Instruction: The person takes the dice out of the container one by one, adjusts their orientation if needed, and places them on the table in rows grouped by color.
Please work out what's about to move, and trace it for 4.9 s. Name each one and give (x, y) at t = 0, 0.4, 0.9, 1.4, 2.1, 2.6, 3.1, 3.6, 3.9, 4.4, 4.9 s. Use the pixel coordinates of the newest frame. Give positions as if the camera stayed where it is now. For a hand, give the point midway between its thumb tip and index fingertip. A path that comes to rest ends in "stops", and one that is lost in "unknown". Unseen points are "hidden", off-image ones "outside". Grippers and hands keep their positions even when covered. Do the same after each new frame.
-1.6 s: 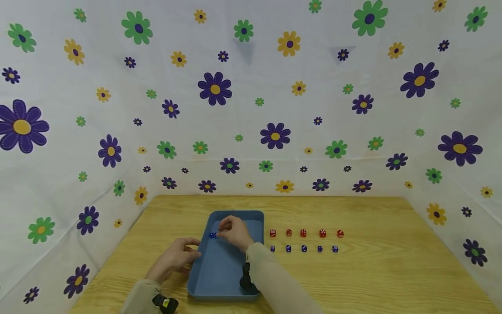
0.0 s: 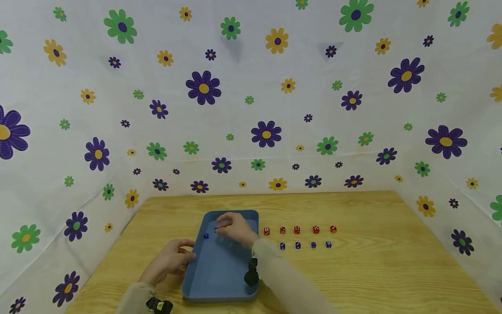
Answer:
blue die: (217, 230) (231, 219) (267, 216) (294, 217) (321, 221) (332, 226) (339, 230) (343, 233) (345, 235) (344, 242) (343, 243)
right hand: (212, 222) (224, 211) (259, 208) (285, 210) (309, 215) (320, 220) (326, 224) (329, 228) (330, 230) (329, 235) (329, 238)

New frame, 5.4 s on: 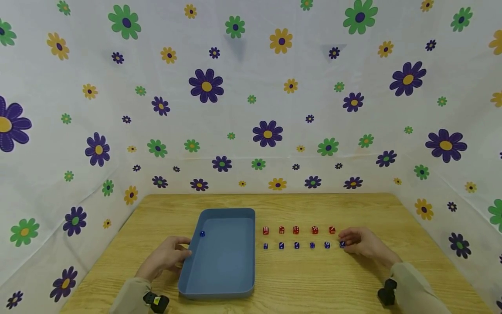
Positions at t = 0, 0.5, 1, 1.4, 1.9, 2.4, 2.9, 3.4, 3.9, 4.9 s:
right hand: (328, 238) (333, 238) (321, 241) (301, 242) (275, 238) (253, 230) (237, 222) (217, 216) (203, 217) (198, 231)

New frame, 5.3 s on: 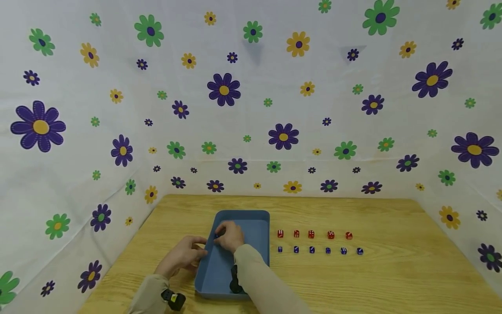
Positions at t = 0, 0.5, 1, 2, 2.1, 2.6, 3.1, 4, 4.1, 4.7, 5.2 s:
small blue die: (217, 235) (217, 236) (224, 233) (241, 221) (246, 220) (266, 220) (285, 224) (323, 233) (327, 233) (349, 236) (366, 243)
right hand: (210, 232) (211, 233) (217, 227) (235, 215) (239, 215) (258, 215) (275, 219) (311, 226) (314, 227) (333, 229) (348, 236)

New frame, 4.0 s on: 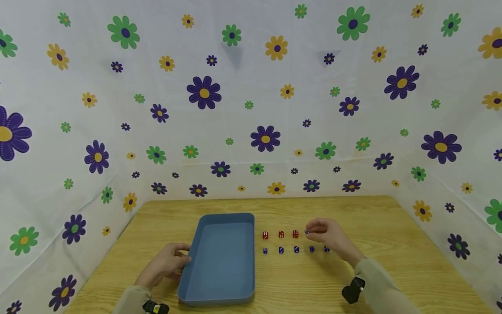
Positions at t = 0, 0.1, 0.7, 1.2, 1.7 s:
small blue die: (307, 232) (310, 232) (331, 234) (347, 240) (354, 244)
right hand: (295, 226) (298, 227) (316, 228) (331, 234) (338, 238)

